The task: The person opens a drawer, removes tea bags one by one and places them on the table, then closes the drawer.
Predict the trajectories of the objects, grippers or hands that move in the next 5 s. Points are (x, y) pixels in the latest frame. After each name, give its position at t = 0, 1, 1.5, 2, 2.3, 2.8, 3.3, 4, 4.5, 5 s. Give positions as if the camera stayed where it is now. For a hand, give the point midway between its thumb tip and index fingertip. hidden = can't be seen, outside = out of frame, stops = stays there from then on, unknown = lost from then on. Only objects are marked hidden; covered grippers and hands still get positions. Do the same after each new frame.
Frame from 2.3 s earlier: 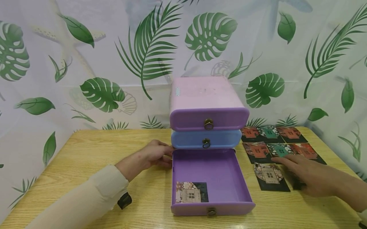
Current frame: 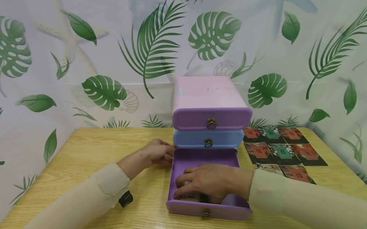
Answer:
beige and black floral tea bag: (191, 195) (194, 182) (216, 169) (245, 158) (266, 149) (300, 150) (313, 163) (330, 182) stops
right hand: (195, 192) (203, 173) (219, 162) (244, 151) (263, 145) (293, 146) unknown

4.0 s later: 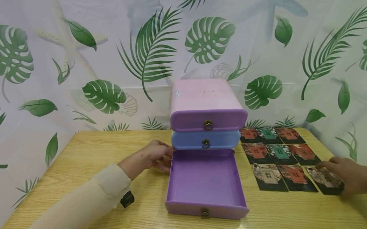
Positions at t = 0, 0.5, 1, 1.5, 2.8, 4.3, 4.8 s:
purple plastic drawer: (206, 184) (206, 184) (206, 184) (206, 184) (206, 180) (206, 169) (205, 165)
right hand: (320, 177) (298, 159) (270, 164) (238, 196) (210, 220) (212, 189) (211, 179)

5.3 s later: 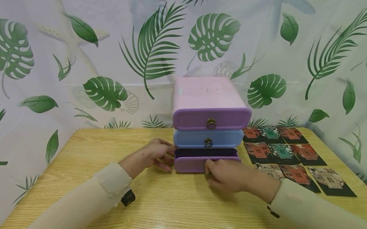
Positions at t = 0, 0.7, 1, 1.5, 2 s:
left hand: (184, 146) (183, 146) (180, 145) (148, 144) (131, 141)
right hand: (212, 172) (210, 164) (216, 162) (264, 149) (292, 139)

